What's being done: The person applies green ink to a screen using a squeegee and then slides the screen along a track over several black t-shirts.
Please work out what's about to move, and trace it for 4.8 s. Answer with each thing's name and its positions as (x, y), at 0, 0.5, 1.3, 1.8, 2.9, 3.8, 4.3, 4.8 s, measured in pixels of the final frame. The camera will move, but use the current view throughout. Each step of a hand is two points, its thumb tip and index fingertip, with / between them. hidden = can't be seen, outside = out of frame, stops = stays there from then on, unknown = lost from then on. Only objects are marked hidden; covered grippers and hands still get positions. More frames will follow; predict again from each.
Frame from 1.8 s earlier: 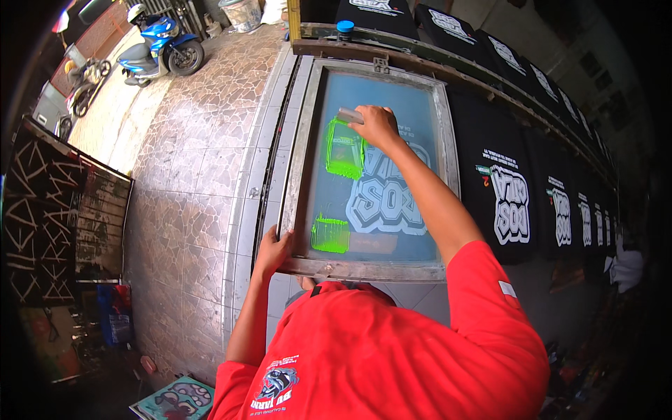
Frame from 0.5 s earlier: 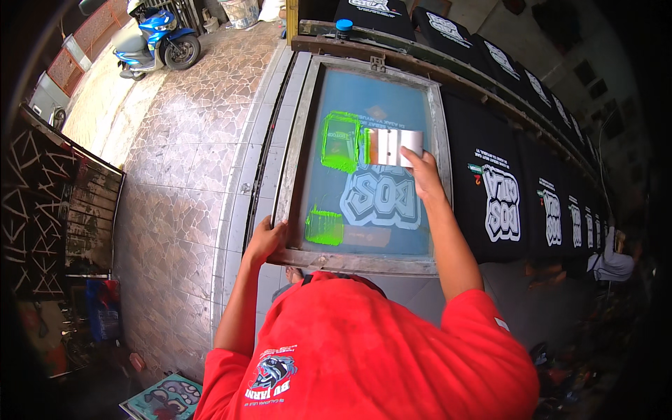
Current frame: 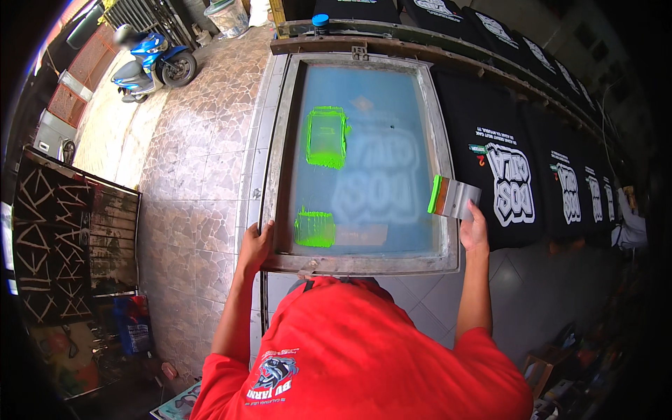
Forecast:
metal-framed printing screen: (359, 157) (253, 156) (133, 125) (189, 30) outside outside outside outside
small metal-handled squeegee: (455, 198) (333, 201) (163, 123) (211, 38) outside outside outside outside
left hand: (270, 221)/(268, 236) (168, 252)/(175, 262) (124, 209)/(127, 212) (149, 92)/(149, 93) outside outside outside outside
right hand: (471, 201)/(462, 194) (357, 204)/(353, 196) (174, 116)/(178, 119) (220, 37)/(223, 39) outside outside outside outside

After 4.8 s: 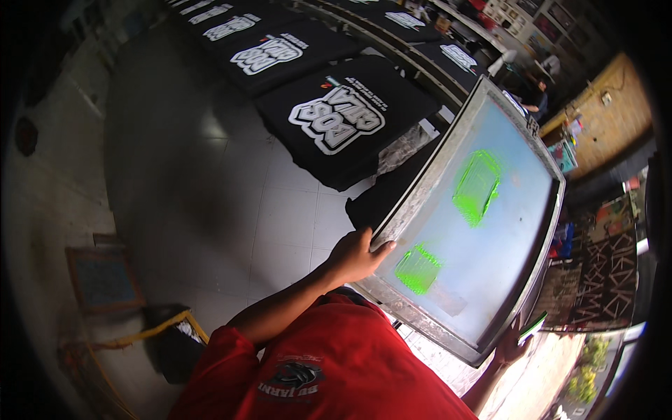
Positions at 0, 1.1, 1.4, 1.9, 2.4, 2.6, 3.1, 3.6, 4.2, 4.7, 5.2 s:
metal-framed printing screen: (478, 220) (489, 212) (486, 213) (478, 216) (474, 215) (474, 214) (481, 212) (478, 205) (480, 204) (479, 202) (479, 197)
small metal-handled squeegee: (532, 328) (526, 305) (525, 300) (514, 301) (520, 309) (527, 307) (505, 180) (475, 162) (488, 159) (497, 173) (491, 175)
left hand: (397, 243)/(373, 247) (390, 185)/(367, 199) (394, 186)/(374, 200) (382, 199)/(362, 207) (365, 237)/(357, 198) (360, 255)/(363, 205) (369, 258)/(372, 215) (369, 260)/(371, 217) (370, 259)/(374, 216) stops
right hand: (535, 337)/(531, 318) (533, 317)/(526, 303) (533, 313)/(526, 299) (521, 312)/(515, 300) (526, 323)/(518, 308) (534, 321)/(530, 308) (513, 186)/(512, 187) (476, 171)/(480, 169) (489, 170)/(495, 170) (499, 175)/(504, 181) (489, 178)/(494, 185)

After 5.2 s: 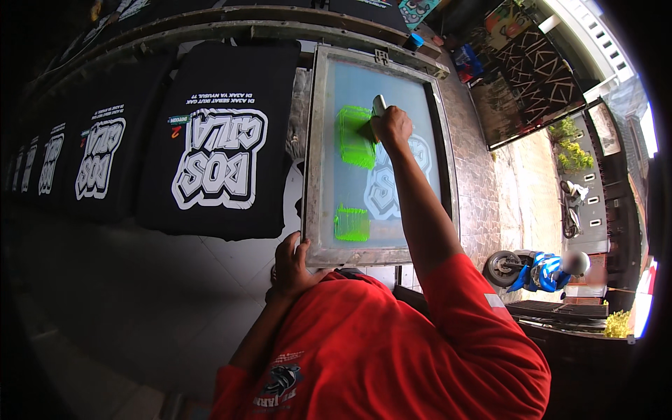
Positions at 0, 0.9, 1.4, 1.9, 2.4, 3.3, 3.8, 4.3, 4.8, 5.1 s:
small metal-handled squeegee: (378, 113) (355, 154) (354, 142) (358, 120) (357, 111) (383, 132) (355, 154) (355, 138) (409, 149) (458, 179)
left hand: (329, 270)/(307, 242) (325, 270)/(303, 244) (328, 270)/(303, 244) (327, 270)/(303, 243) (326, 271)/(302, 244) (324, 268)/(302, 240) (325, 271)/(303, 242) (326, 271)/(303, 243) (324, 268)/(304, 237) (322, 250)/(301, 223)
right hand: (378, 119)/(386, 120) (373, 157)/(373, 153) (365, 149)/(368, 147) (367, 129)/(368, 125) (368, 121)/(370, 115) (392, 143)/(394, 136) (369, 158)/(372, 154) (366, 144)/(367, 142) (419, 154)/(416, 155) (468, 194)/(464, 190)

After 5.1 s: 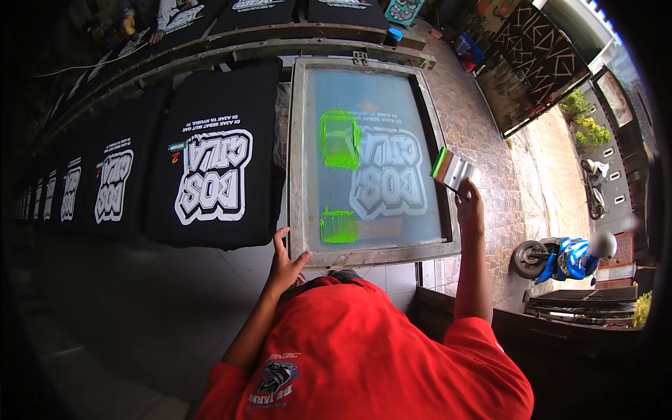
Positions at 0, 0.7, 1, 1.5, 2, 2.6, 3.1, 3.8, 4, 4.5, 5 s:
metal-framed printing screen: (369, 157) (352, 161) (256, 168) (190, 177) (192, 171) (194, 167) (203, 165) (203, 164) (200, 161) (193, 160) (191, 160)
small metal-handled squeegee: (454, 170) (462, 201) (381, 214) (270, 208) (285, 198) (293, 191) (309, 193) (175, 126) (181, 131) (175, 134) (172, 149)
left hand: (311, 255)/(290, 230) (262, 239)/(262, 251) (173, 240)/(181, 245) (130, 243)/(136, 251) (137, 233)/(144, 242) (140, 228)/(146, 238) (150, 228)/(153, 238) (152, 227)/(158, 234) (155, 226)/(161, 236) (156, 227)/(159, 239) (156, 228)/(158, 241)
right hand: (466, 184)/(462, 181) (478, 211)/(467, 204) (397, 224)/(385, 213) (281, 215)/(278, 209) (296, 205)/(292, 199) (305, 200)/(298, 195) (323, 205)/(318, 201) (178, 129)/(184, 121) (187, 137)/(188, 130) (182, 142)/(182, 136) (179, 155)/(181, 147)

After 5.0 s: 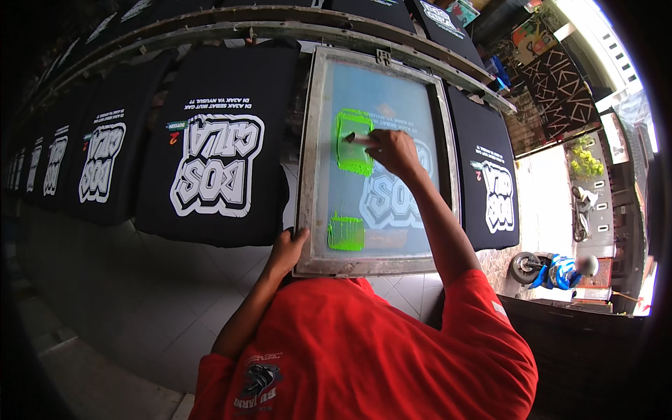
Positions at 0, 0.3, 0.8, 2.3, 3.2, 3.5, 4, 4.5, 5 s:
metal-framed printing screen: (379, 160) (379, 159) (378, 161) (289, 153) (197, 151) (197, 153) (208, 152) (206, 147) (198, 146)
small metal-handled squeegee: (358, 140) (355, 144) (354, 131) (419, 220) (313, 199) (307, 202) (246, 159) (181, 102) (174, 127)
left hand: (307, 229)/(301, 245) (306, 230)/(301, 244) (305, 230)/(300, 245) (191, 228)/(191, 244) (134, 207)/(132, 222) (139, 208)/(136, 224) (148, 206)/(148, 216) stops
right hand: (372, 152)/(375, 143) (361, 159)/(365, 150) (367, 140)/(369, 134) (435, 236)/(428, 226) (327, 215)/(323, 211) (323, 216)/(317, 212) (251, 164)/(258, 158) (184, 109)/(190, 100) (181, 135)/(182, 128)

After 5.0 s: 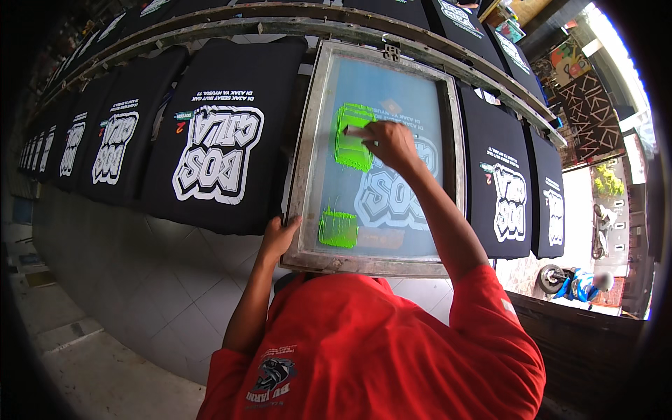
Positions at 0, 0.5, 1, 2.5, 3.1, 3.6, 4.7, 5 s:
metal-framed printing screen: (379, 157) (378, 158) (380, 157) (380, 158) (382, 160) (386, 162) (199, 146) (196, 141)
small metal-handled squeegee: (358, 132) (351, 161) (353, 143) (362, 122) (369, 140) (478, 203) (306, 192) (297, 182)
left hand: (301, 217)/(298, 224) (300, 217)/(295, 230) (300, 217)/(297, 228) (301, 215)/(298, 227) (299, 213)/(294, 225) (297, 209)/(291, 225) (140, 192)/(137, 207) (139, 186)/(137, 200)
right hand: (369, 143)/(371, 137) (366, 166)/(365, 162) (361, 156)/(364, 149) (373, 134)/(374, 124) (382, 150)/(386, 142) (481, 221)/(484, 211) (322, 205)/(314, 197) (314, 197)/(304, 191)

